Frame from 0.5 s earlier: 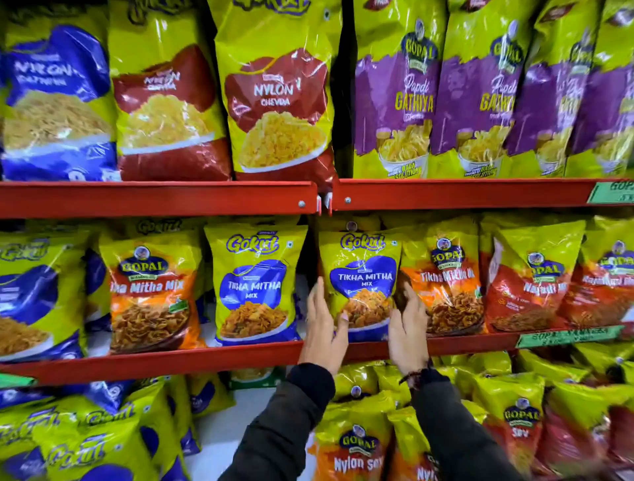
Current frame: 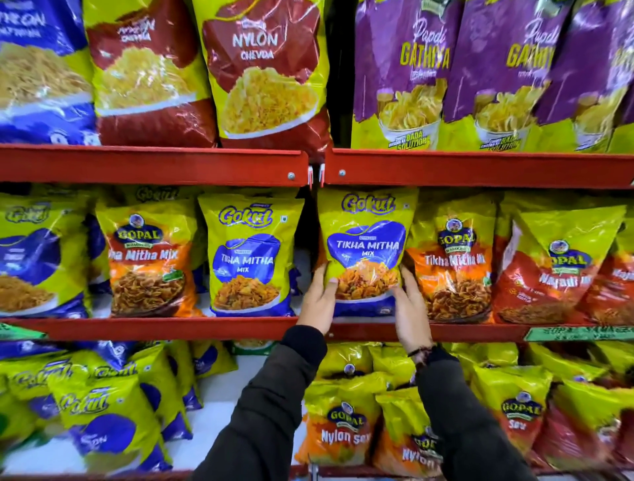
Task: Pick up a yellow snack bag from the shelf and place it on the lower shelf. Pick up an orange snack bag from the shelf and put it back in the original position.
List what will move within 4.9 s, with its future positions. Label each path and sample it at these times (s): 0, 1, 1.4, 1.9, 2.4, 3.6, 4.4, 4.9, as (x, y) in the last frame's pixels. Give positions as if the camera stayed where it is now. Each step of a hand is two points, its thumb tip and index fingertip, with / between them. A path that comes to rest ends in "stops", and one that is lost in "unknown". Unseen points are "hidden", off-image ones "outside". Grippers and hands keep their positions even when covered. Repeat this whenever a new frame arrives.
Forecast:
yellow and blue Gokul Tikha Mitha Mix bag: (365, 250) (242, 423) (248, 404) (241, 406) stops
orange Gopal Tikha Mitha Mix bag: (148, 260) (148, 260) (148, 260) (148, 260) (142, 258) (314, 298) (361, 260) (356, 260)
left hand: (334, 278)/(328, 262) (205, 461)/(206, 441) (224, 428)/(222, 416) (140, 294)/(148, 282) (98, 227)/(107, 233) (256, 254)/(261, 261) (326, 228)/(320, 227) (268, 346)/(276, 334)
right hand: (393, 283)/(397, 264) (258, 458)/(271, 434) (262, 419)/(269, 412) (189, 286)/(191, 268) (164, 232)/(169, 241) (373, 258)/(366, 264) (404, 238)/(407, 239) (304, 357)/(300, 346)

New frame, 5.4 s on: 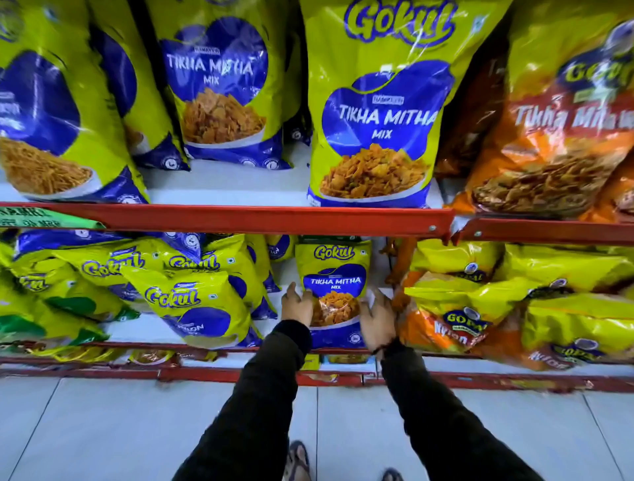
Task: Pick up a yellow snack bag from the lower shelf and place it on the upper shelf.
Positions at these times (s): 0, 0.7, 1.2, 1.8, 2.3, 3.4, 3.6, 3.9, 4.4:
yellow and blue Gokul Tikha Mitha Mix bag: (334, 292) (328, 326) (247, 170) (215, 109) (204, 108) stops
orange Gopal Tikha Mitha Mix bag: (560, 119) (560, 119) (560, 119) (560, 119) (560, 119) (560, 119) (560, 119) (584, 120) (549, 122)
left hand: (312, 290)/(296, 284) (286, 329)/(284, 320) (158, 205)/(159, 178) (160, 125)/(160, 106) (114, 39)/(117, 58) (298, 46)/(304, 0) (463, 59)/(495, 17) (571, 88)/(532, 44) (515, 70)/(493, 88)
right hand: (362, 303)/(367, 292) (353, 351)/(362, 343) (307, 249)/(324, 199) (252, 143)/(276, 123) (268, 53)/(267, 74) (432, 50)/(441, 12) (594, 50)/(600, 23) outside outside

